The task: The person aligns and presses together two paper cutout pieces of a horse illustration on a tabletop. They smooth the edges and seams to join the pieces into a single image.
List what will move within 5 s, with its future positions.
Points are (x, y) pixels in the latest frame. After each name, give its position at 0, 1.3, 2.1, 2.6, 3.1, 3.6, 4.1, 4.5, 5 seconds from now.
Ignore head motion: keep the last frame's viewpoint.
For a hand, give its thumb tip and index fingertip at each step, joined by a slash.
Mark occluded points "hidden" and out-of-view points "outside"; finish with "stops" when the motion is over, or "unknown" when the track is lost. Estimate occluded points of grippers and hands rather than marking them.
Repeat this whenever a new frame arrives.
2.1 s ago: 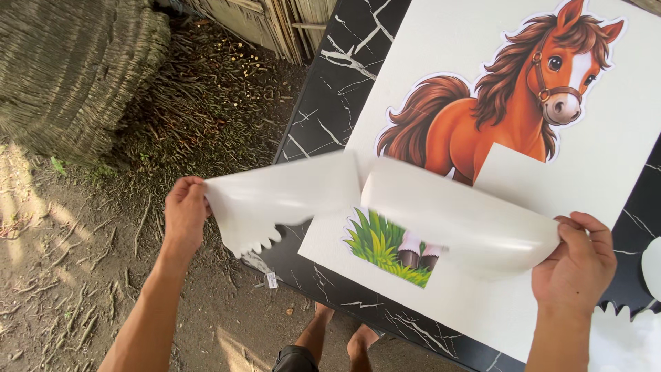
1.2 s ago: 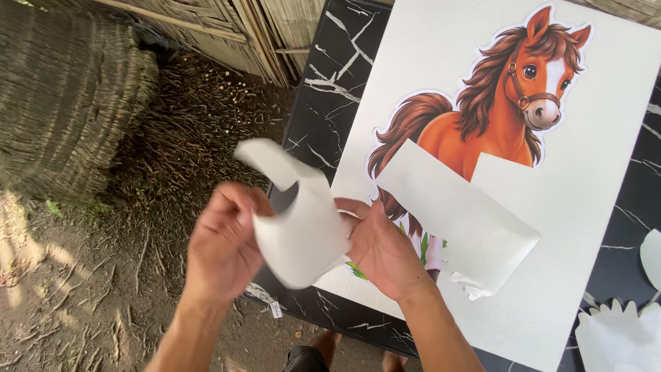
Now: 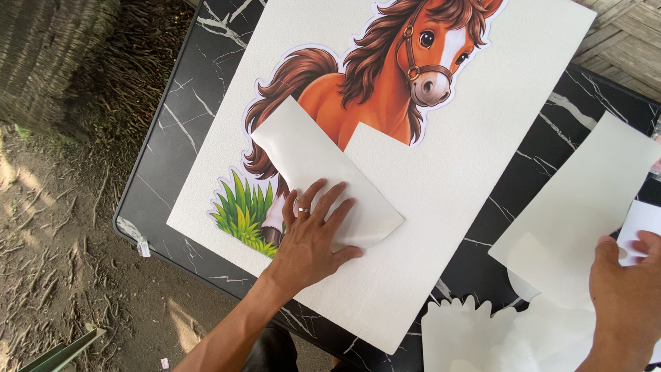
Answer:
horse front legs sticker cutout: (325, 176) (313, 216) (328, 199) (328, 190) (329, 188) (332, 181) (343, 181) (344, 157) (347, 147)
left hand: (361, 256)/(350, 204) (273, 277)/(281, 251) (300, 281)/(300, 266) (297, 278)/(297, 263) (297, 281)/(297, 264) (286, 275)/(292, 265) (300, 185)/(293, 174) (350, 129)/(339, 123) (353, 125)/(340, 119)
right hand: (606, 245)/(642, 244) (399, 186)/(403, 175) (399, 162)/(406, 158) (399, 161)/(405, 159) (398, 160)/(404, 158) (401, 162)/(406, 159) (405, 169)/(410, 164) stops

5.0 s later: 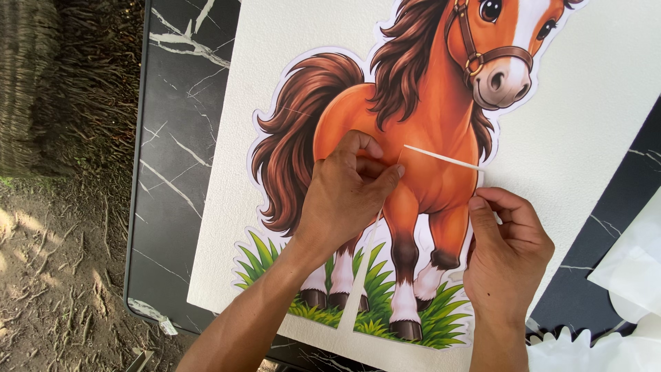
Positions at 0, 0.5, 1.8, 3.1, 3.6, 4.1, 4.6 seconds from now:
left hand: (398, 166)/(377, 157) (398, 166)/(377, 157) (397, 169)/(376, 159) (400, 170)/(377, 158) (406, 150)/(375, 159) (406, 153)/(375, 159) (419, 138)/(389, 125)
right hand: (477, 201)/(479, 192) (476, 199)/(480, 190) (476, 198)/(476, 191) (471, 195)/(469, 187) (476, 196)/(470, 187) (480, 193)/(477, 184) (485, 179)/(485, 177)

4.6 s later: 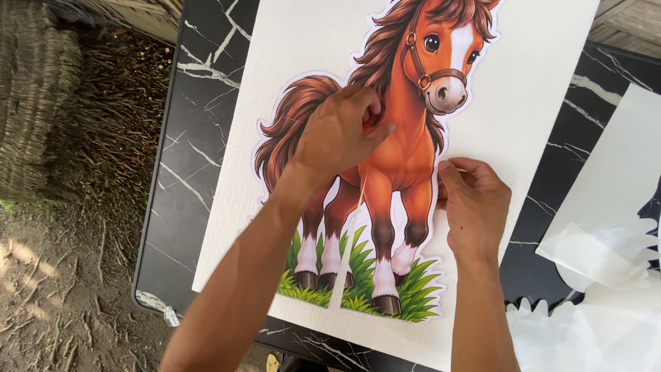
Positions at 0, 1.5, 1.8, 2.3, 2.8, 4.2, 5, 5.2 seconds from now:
left hand: (391, 128)/(368, 118) (399, 146)/(375, 113) (403, 146)/(375, 109) (414, 146)/(375, 97) (419, 149)/(377, 95) (414, 149)/(372, 101) stops
right hand: (444, 163)/(445, 163) (441, 160)/(443, 158) (439, 159)/(441, 157) (439, 157)/(439, 156) (440, 158)/(439, 156) (438, 159)/(440, 158) (457, 154)/(451, 144) (439, 150)/(442, 136)

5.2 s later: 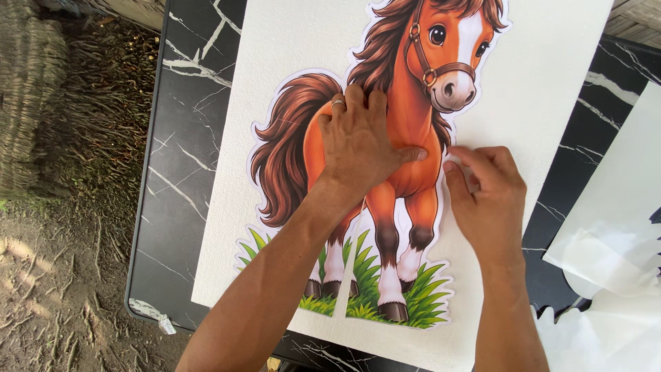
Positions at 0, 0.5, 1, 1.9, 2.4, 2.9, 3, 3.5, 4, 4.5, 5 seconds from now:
horse front legs sticker cutout: (399, 234) (399, 234) (399, 234) (399, 234) (399, 234) (401, 234) (400, 233) (412, 238) (411, 239) (393, 256) (396, 250)
left hand: (422, 156)/(377, 106) (384, 139)/(367, 123) (401, 150)/(378, 118) (377, 141)/(368, 125) (340, 342)/(333, 323) (342, 341)/(337, 315) (343, 340)/(333, 306) (351, 336)/(328, 289) (366, 330)/(357, 311) (357, 328)/(354, 313) (355, 326)/(350, 311)
right hand: (447, 164)/(451, 149) (428, 154)/(456, 144) (418, 154)/(466, 150) (434, 162)/(459, 157) (455, 265)/(465, 245) (424, 262)/(441, 247) (426, 262)/(437, 250) (447, 252)/(444, 230) (452, 249)/(440, 226) (441, 238)/(451, 223) (363, 205)/(367, 186)

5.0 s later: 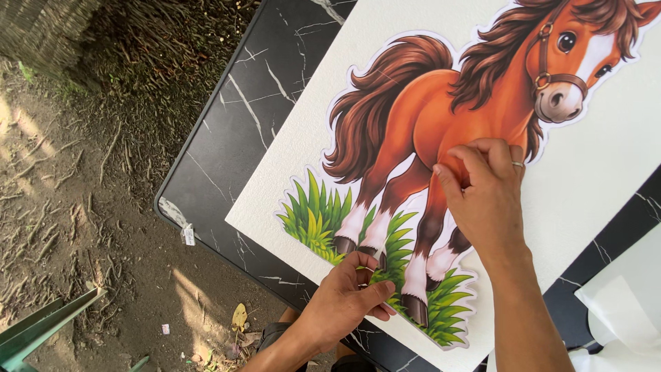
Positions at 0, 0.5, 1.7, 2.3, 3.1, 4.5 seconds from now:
horse front legs sticker cutout: (438, 232) (437, 232) (439, 230) (440, 233) (445, 241) (463, 244)
left hand: (389, 284)/(381, 273) (383, 292)/(381, 290) (373, 295)/(363, 285) (381, 300)/(383, 301) (378, 300)/(382, 305) (434, 322)/(434, 317)
right hand: (436, 172)/(450, 154) (427, 183)/(447, 156) (426, 195)/(449, 155) (423, 202)/(451, 153) (432, 203)/(448, 154) (442, 184)/(447, 155)

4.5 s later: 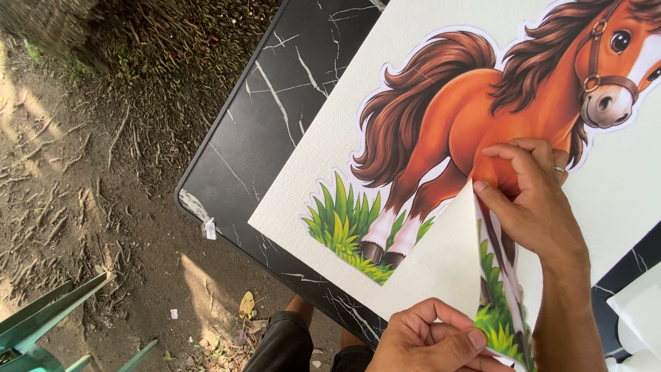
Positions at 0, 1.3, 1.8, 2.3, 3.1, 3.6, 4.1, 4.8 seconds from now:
horse front legs sticker cutout: (501, 253) (472, 236) (474, 234) (474, 238) (476, 230) stops
left hand: (469, 334)/(469, 329) (399, 299)/(396, 301) (396, 291)/(376, 299) (392, 290)/(372, 302) (391, 314)/(402, 285) (383, 312)/(390, 277) (475, 241)/(510, 202) (485, 328)/(504, 274)
right hand: (479, 188)/(485, 158) (463, 205)/(489, 158) (462, 205)/(490, 159) (462, 208)/(491, 162) (464, 209)/(495, 162) (457, 204)/(487, 161) (548, 192)/(558, 183) (558, 276)/(549, 261)

